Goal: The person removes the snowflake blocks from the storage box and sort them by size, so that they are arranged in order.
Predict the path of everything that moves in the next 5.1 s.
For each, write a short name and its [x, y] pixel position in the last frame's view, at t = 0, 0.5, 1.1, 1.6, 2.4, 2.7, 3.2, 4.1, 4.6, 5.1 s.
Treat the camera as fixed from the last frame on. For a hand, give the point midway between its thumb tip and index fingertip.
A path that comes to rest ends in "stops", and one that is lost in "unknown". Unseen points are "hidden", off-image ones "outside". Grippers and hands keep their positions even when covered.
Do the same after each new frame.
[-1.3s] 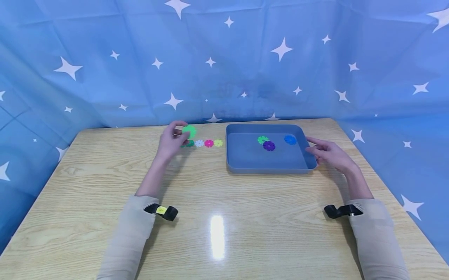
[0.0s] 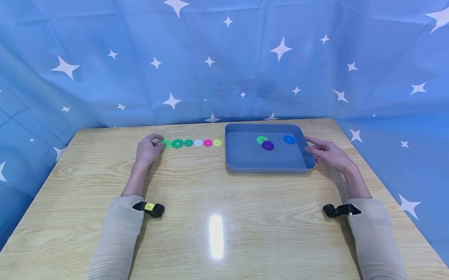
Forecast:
purple snowflake block: [267, 145] [267, 145] [267, 145] [267, 145] [267, 145] [268, 146] [267, 146] [239, 130] [195, 133] [161, 140]
left hand: [169, 141] [171, 135] [208, 134] [244, 137] [273, 141] [273, 141] [273, 142] [244, 127] [200, 129] [164, 137]

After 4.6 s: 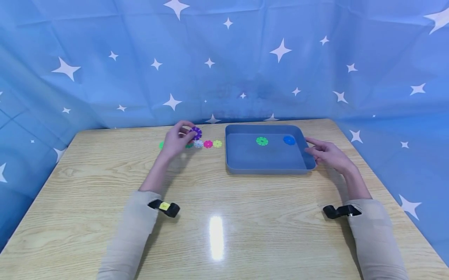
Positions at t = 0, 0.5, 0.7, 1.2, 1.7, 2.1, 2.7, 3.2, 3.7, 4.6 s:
purple snowflake block: [196, 134] [161, 141] [154, 144] stops
left hand: [200, 130] [164, 138] [158, 141] [156, 144] [156, 140] [176, 134] [225, 139] [256, 142] [267, 138] [269, 144]

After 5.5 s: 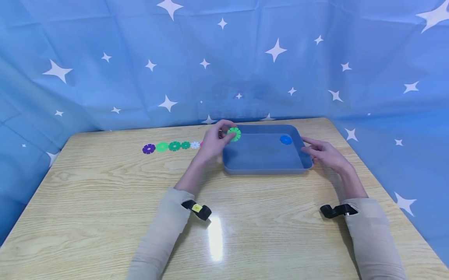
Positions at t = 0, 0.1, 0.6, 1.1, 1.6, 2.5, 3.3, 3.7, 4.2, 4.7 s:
light green snowflake block: [234, 135] [228, 133] [194, 132] [152, 139] [134, 148] [136, 150] stops
left hand: [241, 130] [235, 129] [199, 128] [155, 135] [136, 145] [138, 148] [136, 148] [153, 141] [191, 142] [230, 147]

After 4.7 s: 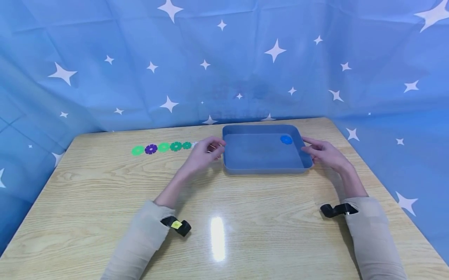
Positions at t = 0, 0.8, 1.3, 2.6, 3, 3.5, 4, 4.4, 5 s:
blue snowflake block: [286, 140] [286, 140] [286, 140] [281, 148] [278, 149] [258, 144] [213, 141] [180, 142] [125, 147]
left hand: [230, 147] [268, 149] [288, 145] [291, 150] [289, 150] [265, 141] [219, 137] [185, 139] [130, 144]

